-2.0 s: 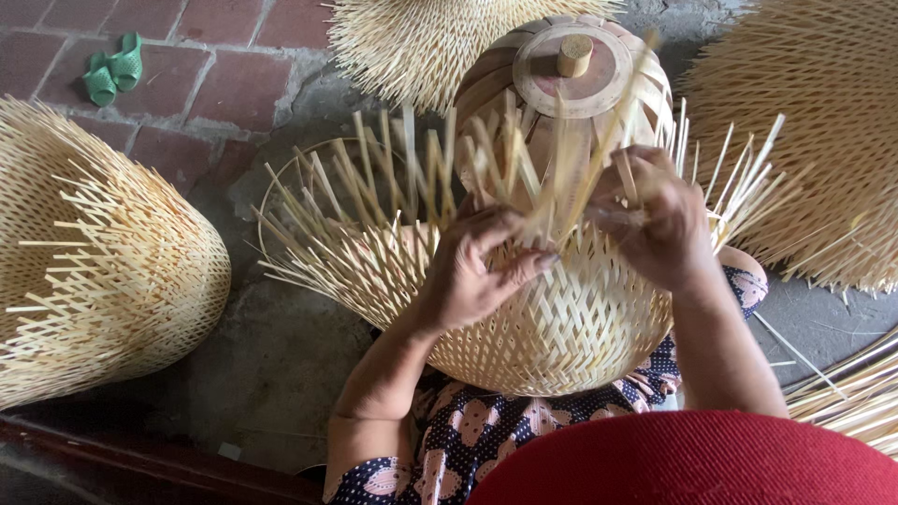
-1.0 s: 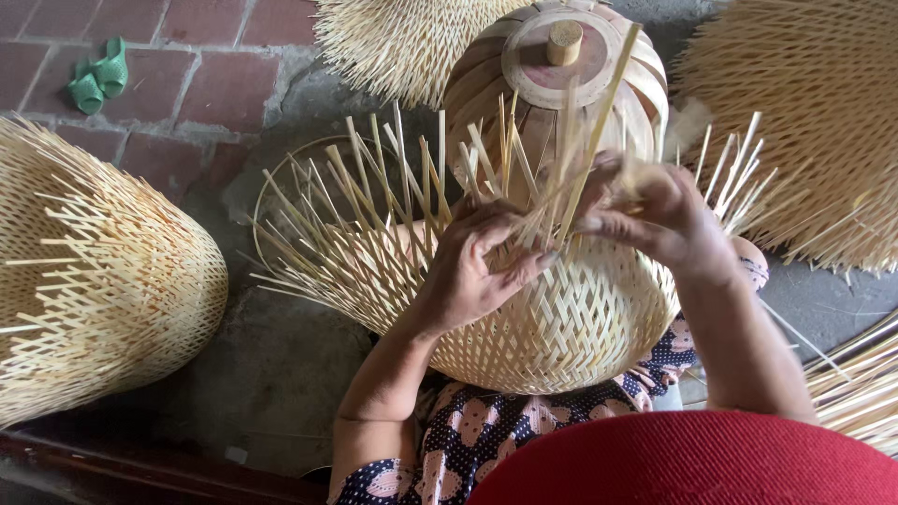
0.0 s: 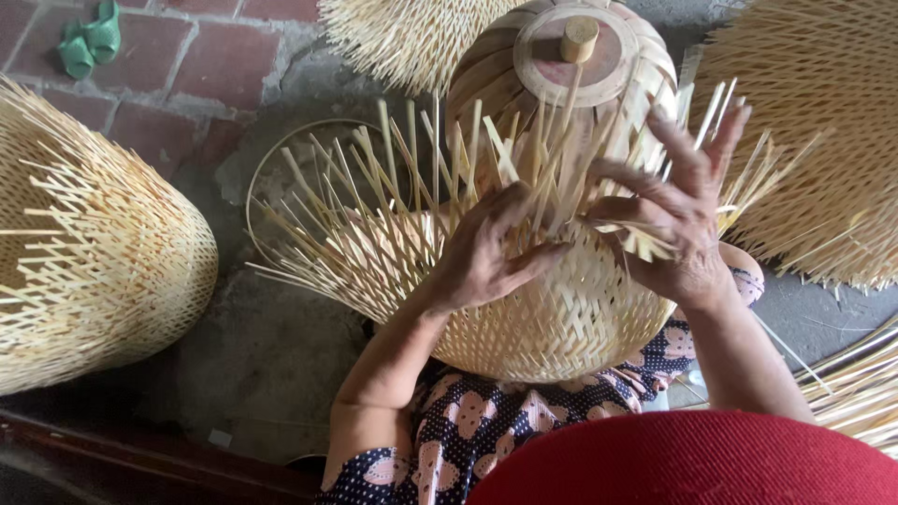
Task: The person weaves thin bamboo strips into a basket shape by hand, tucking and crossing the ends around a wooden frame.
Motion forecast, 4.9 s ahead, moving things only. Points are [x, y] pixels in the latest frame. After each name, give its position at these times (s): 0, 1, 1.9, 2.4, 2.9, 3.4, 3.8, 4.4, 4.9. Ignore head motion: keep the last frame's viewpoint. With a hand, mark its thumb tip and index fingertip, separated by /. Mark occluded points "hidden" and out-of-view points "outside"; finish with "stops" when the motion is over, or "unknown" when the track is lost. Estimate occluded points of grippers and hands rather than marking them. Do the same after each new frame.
left hand: [559, 243]/[546, 217] [558, 229]/[545, 201] [559, 243]/[546, 234] [540, 220]/[551, 220] [553, 250]/[534, 206] [556, 231]/[548, 228] [557, 249]/[551, 245] [577, 254]/[567, 250] [532, 260]/[515, 242]
right hand: [579, 217]/[581, 205] [570, 218]/[577, 210] [575, 233]/[574, 220] [575, 225]/[569, 181] [588, 233]/[591, 205] [588, 234]/[596, 224] [582, 210]/[575, 208] [568, 220]/[572, 216] [572, 215]/[572, 204]

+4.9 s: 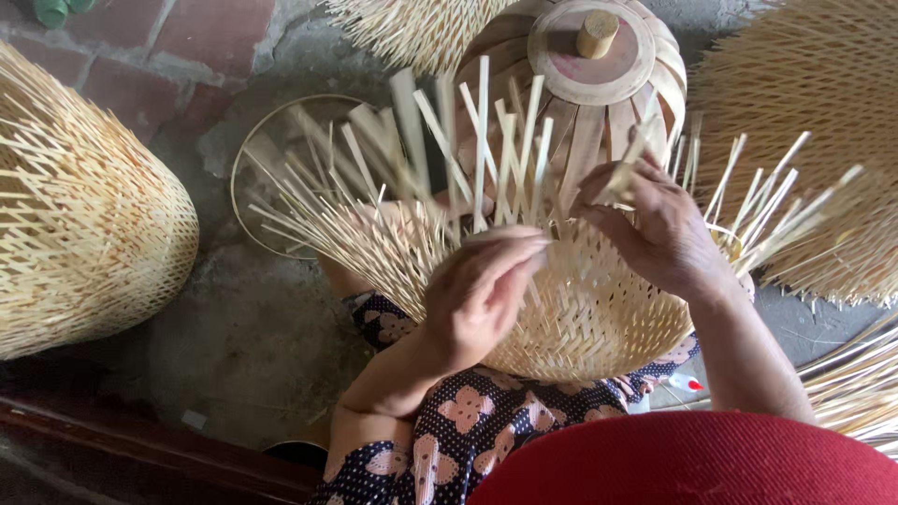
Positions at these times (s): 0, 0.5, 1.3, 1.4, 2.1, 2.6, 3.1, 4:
partly woven bamboo basket: [554, 297] [536, 286] [664, 276] [659, 282] [559, 281] [549, 281] [550, 285] [544, 293]
left hand: [545, 258]/[535, 240] [508, 212]/[504, 184] [870, 326]/[885, 289] [764, 263]/[768, 249] [574, 192]/[578, 154] [543, 194]/[539, 174] [555, 202]/[554, 173] [586, 227]/[591, 220]
right hand: [582, 214]/[584, 203] [653, 203]/[669, 178] [835, 177]/[867, 164] [824, 177]/[852, 165] [681, 148]/[678, 150] [648, 158]/[643, 166] [627, 174]/[631, 165] [606, 179]/[609, 159]

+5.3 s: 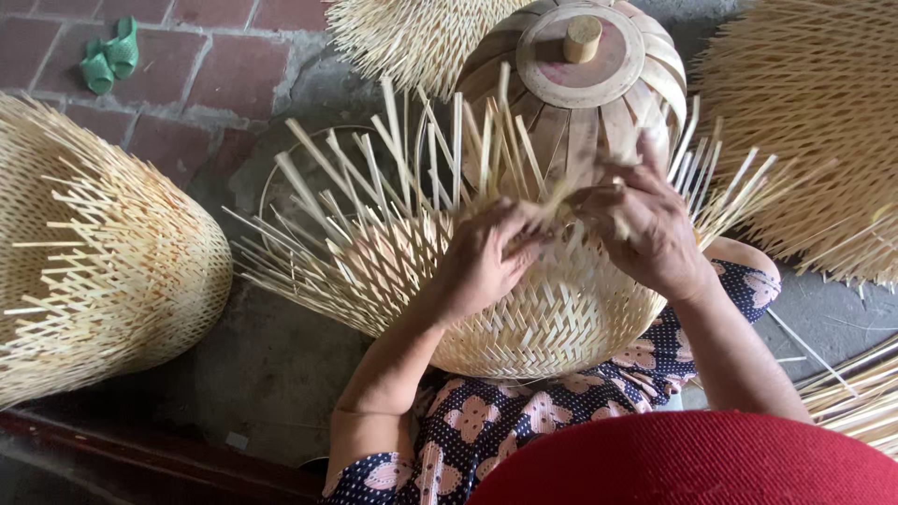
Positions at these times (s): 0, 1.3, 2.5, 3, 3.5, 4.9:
left hand: [550, 248]/[544, 218] [566, 258]/[568, 258] [514, 241]/[500, 213] [537, 257]/[527, 247] [544, 258]/[533, 244] [558, 265]/[551, 253]
right hand: [581, 207]/[581, 207] [561, 228]/[569, 220] [562, 213]/[566, 208] [611, 201]/[562, 211] [598, 245]/[599, 193] [574, 249]/[564, 234]

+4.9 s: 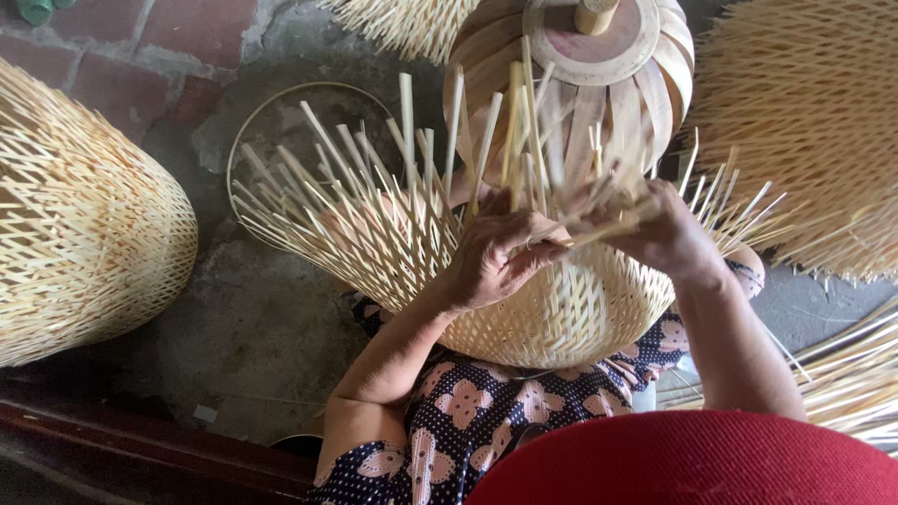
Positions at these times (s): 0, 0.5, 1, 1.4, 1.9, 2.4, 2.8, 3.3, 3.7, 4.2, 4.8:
partly woven bamboo basket: [540, 292] [544, 294] [538, 291] [541, 285] [539, 286] [541, 287] [547, 288] [542, 279] [530, 275] stops
left hand: [566, 254]/[559, 241] [567, 258]/[569, 256] [559, 251]/[551, 244] [547, 249]/[528, 205] [556, 226]/[550, 209] [553, 244]/[552, 238] [568, 239]/[567, 238] [537, 243]/[525, 214] [505, 222]/[491, 198] [518, 223]/[503, 211] [521, 233]/[504, 185]
right hand: [586, 238]/[576, 222] [563, 230]/[545, 202] [576, 239]/[570, 213] [576, 217]/[576, 213] [562, 232]/[570, 223] [582, 207]/[580, 200] [569, 217]/[575, 205] [574, 208]/[574, 194] [586, 191]/[589, 189] [582, 189]/[586, 185] [573, 195]/[578, 189]

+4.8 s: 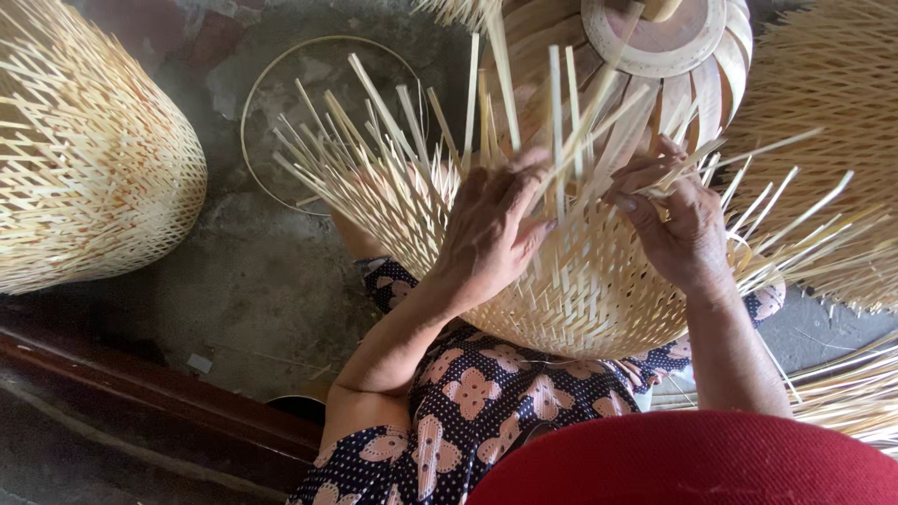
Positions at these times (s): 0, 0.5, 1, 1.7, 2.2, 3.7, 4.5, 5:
left hand: [548, 224]/[541, 171] [546, 236]/[538, 180] [547, 219]/[534, 183] [551, 242]/[554, 220] [553, 242]/[554, 236] [575, 237]/[580, 237] [572, 231]/[572, 212] [520, 232]/[527, 204]
right hand: [614, 190]/[620, 185] [618, 190]/[624, 188] [616, 190]/[621, 186] [610, 198]/[617, 189] [611, 199]/[628, 192] [581, 221]/[588, 171] [587, 216]/[592, 215] [606, 201]/[606, 199]

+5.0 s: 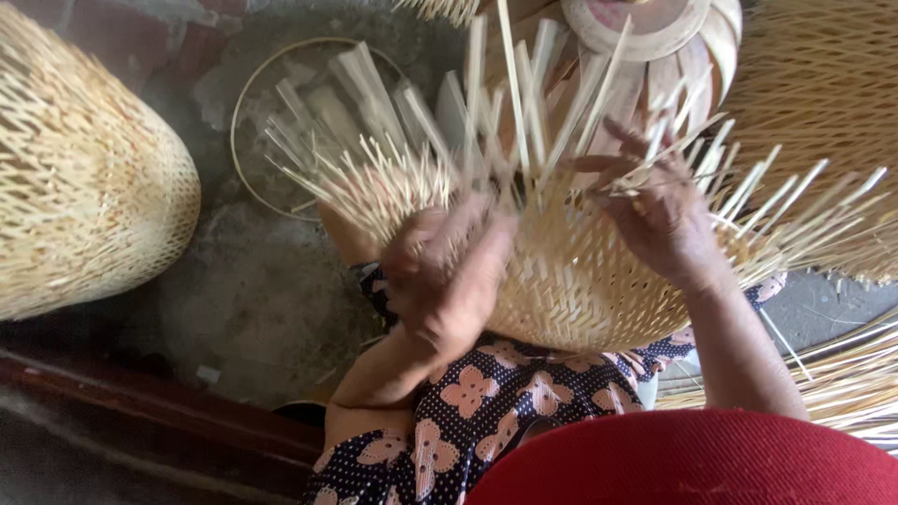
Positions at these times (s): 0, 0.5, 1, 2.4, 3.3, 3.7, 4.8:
partly woven bamboo basket: [554, 264] [576, 255] [633, 257] [565, 270] [574, 278] [594, 290] [568, 283]
left hand: [508, 234]/[508, 208] [512, 220]/[502, 213] [625, 218]/[620, 218] [566, 191]/[571, 171] [610, 224]/[594, 220] [619, 239]/[610, 233] [604, 233]/[599, 220]
right hand: [592, 198]/[592, 196] [683, 215]/[704, 216] [827, 223]/[859, 209] [680, 157]/[665, 155] [633, 180]/[626, 180] [718, 153]/[655, 158] [619, 221]/[640, 184]

